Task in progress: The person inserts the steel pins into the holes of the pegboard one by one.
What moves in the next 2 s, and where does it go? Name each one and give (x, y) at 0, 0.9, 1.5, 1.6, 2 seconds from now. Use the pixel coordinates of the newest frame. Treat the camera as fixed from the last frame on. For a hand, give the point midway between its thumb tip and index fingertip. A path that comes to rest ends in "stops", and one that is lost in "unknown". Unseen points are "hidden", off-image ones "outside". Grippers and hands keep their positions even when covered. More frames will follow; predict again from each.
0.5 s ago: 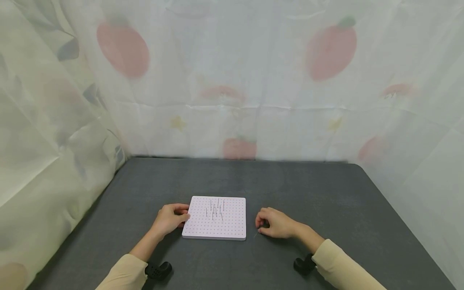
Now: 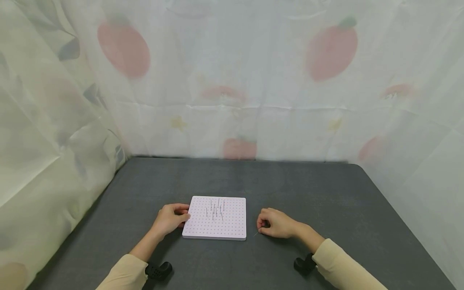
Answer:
thin steel pin: (257, 233) (257, 221) (248, 201) (245, 199) (242, 203)
right hand: (255, 233) (253, 221) (243, 208) (242, 206) (237, 203)

